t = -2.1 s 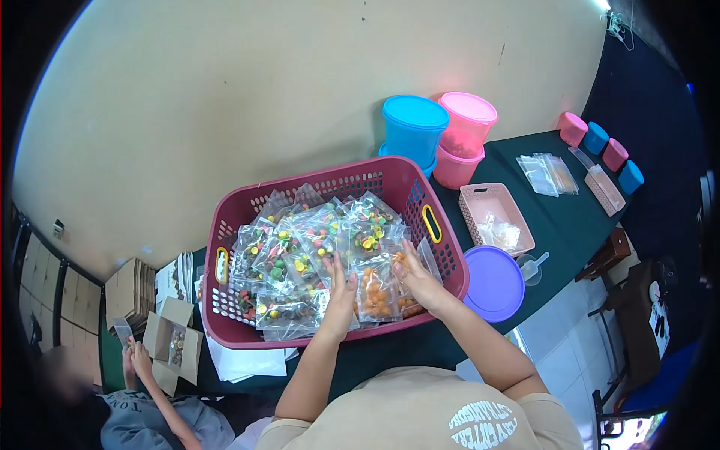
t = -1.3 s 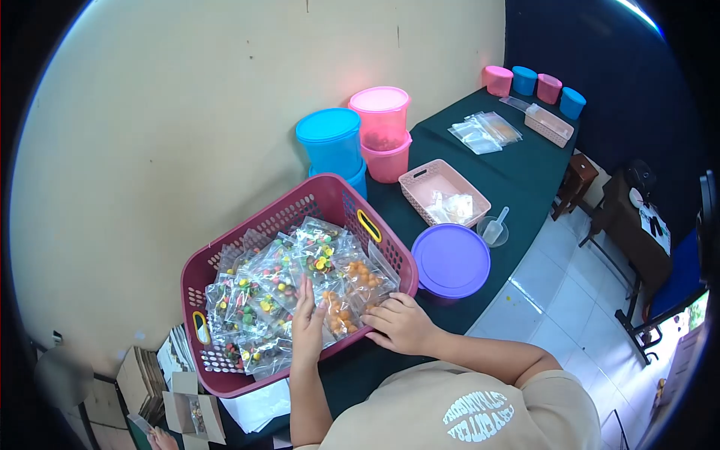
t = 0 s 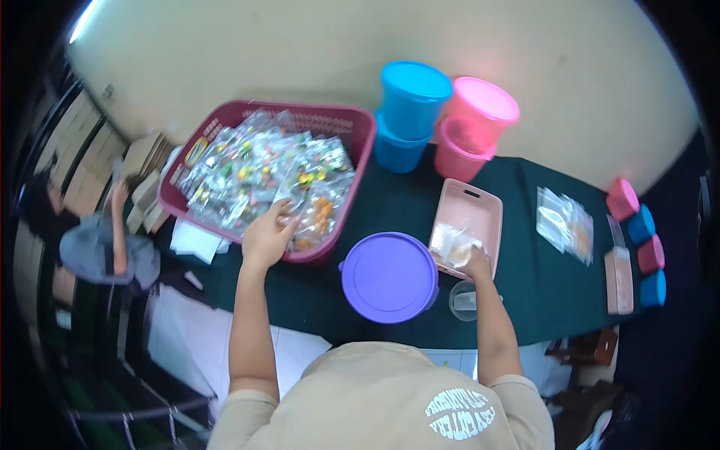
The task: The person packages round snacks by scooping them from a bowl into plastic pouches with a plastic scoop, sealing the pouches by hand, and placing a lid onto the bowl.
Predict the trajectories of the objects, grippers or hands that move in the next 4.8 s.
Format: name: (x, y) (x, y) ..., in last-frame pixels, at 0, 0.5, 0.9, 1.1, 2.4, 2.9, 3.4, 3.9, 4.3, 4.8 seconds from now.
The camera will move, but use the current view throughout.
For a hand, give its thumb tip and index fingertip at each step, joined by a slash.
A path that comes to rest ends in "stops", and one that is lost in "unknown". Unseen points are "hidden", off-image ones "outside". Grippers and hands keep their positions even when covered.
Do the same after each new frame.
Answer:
clear plastic zip pouch: hidden (466, 249) (462, 280) (426, 304) (380, 289) (384, 283) (398, 305) (360, 323) (402, 348) (407, 341)
left hand: (295, 218)/(287, 204) (293, 215)/(285, 202) (371, 298)/(360, 264) (438, 338)/(433, 275) (387, 328)/(354, 287) (366, 294)/(365, 285) (369, 307)/(376, 299) (410, 354)/(412, 312) (419, 364)/(423, 312) (418, 363)/(422, 307)
right hand: (458, 267)/(474, 246) (476, 247)/(477, 246) (452, 312)/(457, 290) (431, 332)/(429, 310) (403, 311)/(395, 298) (393, 313)/(388, 296) (426, 325)/(432, 290) (406, 345)/(408, 342) (413, 351)/(415, 352) (417, 347)/(410, 344)

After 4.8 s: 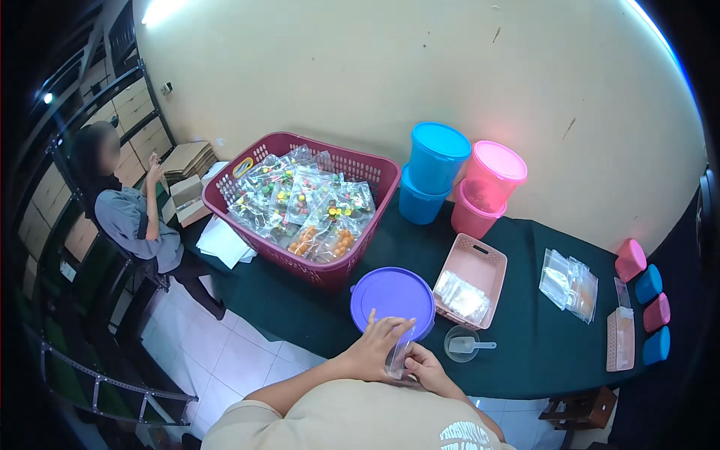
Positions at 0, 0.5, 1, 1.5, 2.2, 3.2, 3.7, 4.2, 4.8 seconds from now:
clear plastic zip pouch: (396, 353) (363, 336) (351, 331) (329, 317) (318, 307) (338, 335) (356, 338) (358, 323) (357, 317)
round purple lid: (393, 304) (393, 304) (393, 304) (393, 304) (398, 310) (412, 257) (405, 266) stops
left hand: (403, 377)/(413, 322) (385, 358)/(392, 324) (347, 346)/(366, 311) (326, 330)/(342, 305) (314, 321)/(332, 296) (344, 348)/(338, 316) (363, 350)/(358, 318) (367, 334)/(361, 303) (362, 324)/(357, 302)
right hand: (404, 360)/(398, 358) (387, 348)/(388, 348) (359, 328)/(364, 330) (339, 333)/(347, 338) (367, 340)/(373, 337) (427, 258)/(429, 256) (423, 275)/(424, 272) (509, 334)/(516, 333) (496, 339)/(493, 342)

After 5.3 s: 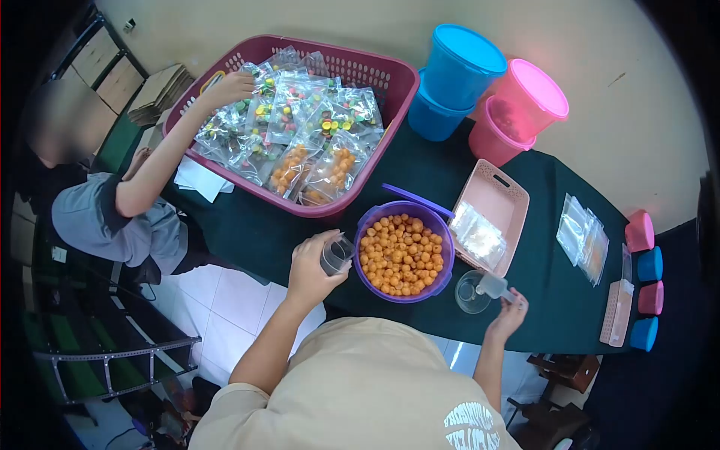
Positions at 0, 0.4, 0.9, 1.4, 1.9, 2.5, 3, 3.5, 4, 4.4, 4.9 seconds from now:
clear plastic zip pouch: (336, 254) (334, 246) (336, 249) (340, 255) (342, 253) (361, 257) (374, 277) (349, 273) (351, 252) (362, 250) (383, 276)
translucent plastic scoop: (497, 288) (406, 231) (381, 227) (383, 222) (379, 227) (412, 241) (417, 277) (414, 249) (409, 271) (411, 269) (436, 288)
left hand: (344, 265)/(336, 233) (336, 261)/(335, 226) (334, 263)/(342, 231) (336, 271)/(351, 237) (337, 269)/(349, 233) (368, 273)/(363, 235) (384, 290)/(370, 251) (363, 283)/(347, 248) (361, 267)/(357, 227) (363, 266)/(372, 229) (375, 292)/(400, 255)
right hand: (518, 295)/(515, 291) (437, 252)/(435, 249) (416, 256)/(416, 254) (424, 251)/(427, 248) (428, 253)/(430, 251) (457, 247)/(459, 244) (465, 274)/(463, 270) (432, 258)/(424, 254) (437, 276)/(433, 271) (447, 283)/(446, 279) (475, 298)/(481, 292)

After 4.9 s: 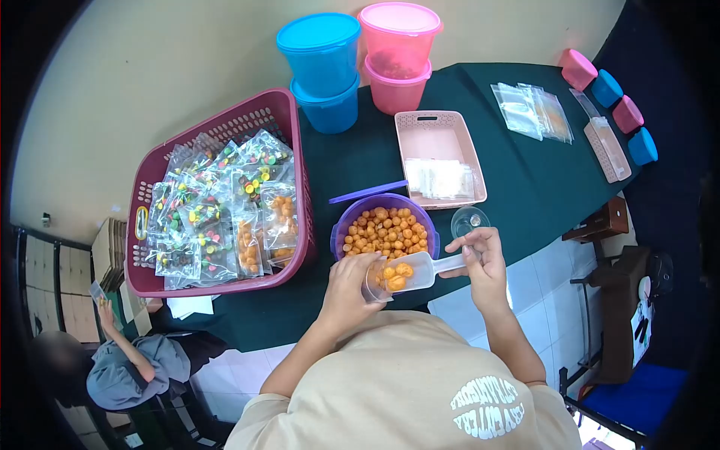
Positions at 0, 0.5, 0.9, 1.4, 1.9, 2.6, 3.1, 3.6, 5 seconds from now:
clear plastic zip pouch: (377, 281) (389, 285) (400, 311) (407, 329) (369, 320) (354, 286) (335, 296) (342, 307) (350, 282)
translucent plastic scoop: (419, 270) (426, 263) (426, 235) (432, 266) (386, 247) (374, 253) (424, 224) (409, 262) (378, 273)
left hand: (382, 298)/(378, 256) (402, 298)/(385, 257) (399, 273)/(414, 238) (375, 268)/(434, 249) (343, 263)/(409, 248) (350, 252)/(395, 248) (337, 269)/(342, 251) (359, 298)/(336, 287) (367, 293)/(346, 259)
right hand: (465, 246)/(467, 237) (477, 229)/(476, 221) (459, 174)/(452, 167) (450, 188)/(445, 207) (396, 173)/(389, 184) (397, 230)/(374, 239) (454, 207)/(440, 203) (432, 239)/(426, 241) (424, 257)/(406, 260)

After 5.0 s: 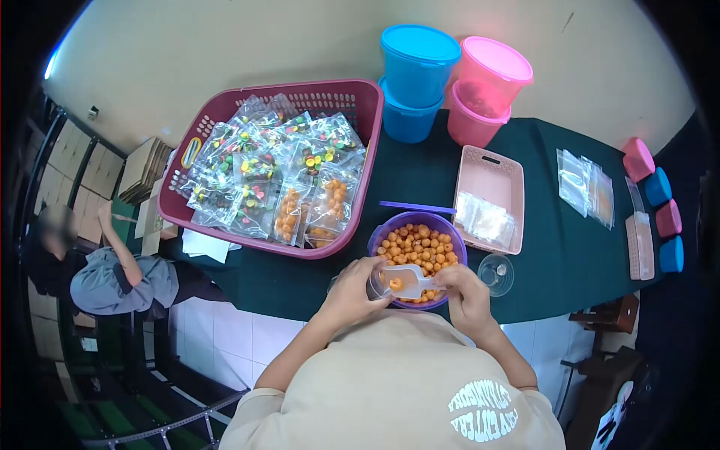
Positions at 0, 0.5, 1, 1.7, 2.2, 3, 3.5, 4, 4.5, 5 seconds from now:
clear plastic zip pouch: (377, 282) (387, 276) (387, 287) (386, 293) (401, 275) (408, 282) (405, 302) (374, 298) (354, 280) (356, 272)
translucent plastic scoop: (409, 282) (428, 272) (448, 271) (444, 274) (451, 267) (450, 276) (444, 291) (437, 280) (431, 285) (423, 285)
left hand: (388, 298)/(382, 260) (396, 294)/(390, 255) (401, 300)/(383, 267) (405, 303)/(385, 274) (411, 293)/(402, 254) (418, 298)/(415, 259) (420, 313)/(404, 279) (395, 303)/(376, 263) (303, 245)/(347, 226) (313, 238)/(356, 216)
right hand: (455, 283)/(440, 279) (476, 272)/(465, 273) (463, 282)/(454, 278) (473, 258)/(472, 257) (493, 251)/(492, 249) (490, 263)/(488, 261) (488, 285)/(481, 289) (457, 278)/(448, 274) (459, 277)/(452, 273) (453, 290)/(445, 285)

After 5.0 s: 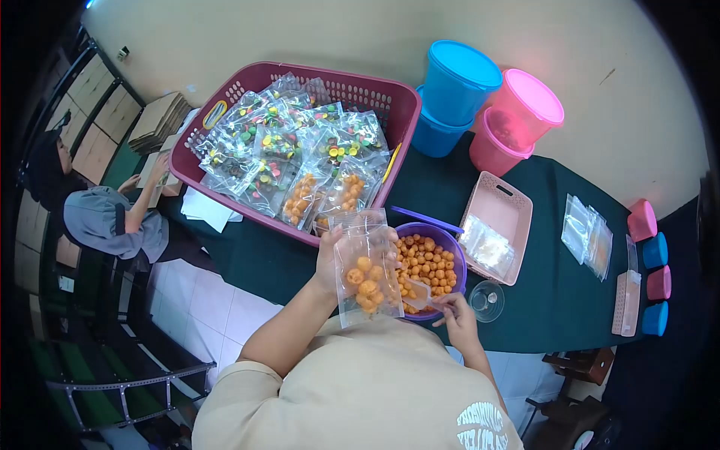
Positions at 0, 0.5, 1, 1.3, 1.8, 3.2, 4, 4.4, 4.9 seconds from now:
clear plastic zip pouch: (367, 269) (376, 299) (383, 314) (402, 294) (401, 287) (423, 313) (379, 274) (373, 276) (364, 283)
translucent plastic scoop: (420, 296) (431, 299) (442, 292) (463, 285) (451, 282) (456, 317) (420, 283) stops
left hand: (332, 226)/(378, 214) (332, 258)/(383, 244) (351, 287)/(387, 259) (413, 306)/(409, 271) (407, 306)/(412, 266) (433, 325)/(431, 284) (387, 287)/(388, 253) (386, 291)/(382, 257) (379, 296)/(372, 261)
right hand: (447, 307)/(441, 300) (459, 302)/(458, 298) (478, 290)/(479, 284) (505, 279)/(511, 269) (500, 277)/(508, 268) (475, 328)/(473, 327) (445, 295)/(439, 288) (446, 281)/(444, 274) (453, 277)/(456, 269)

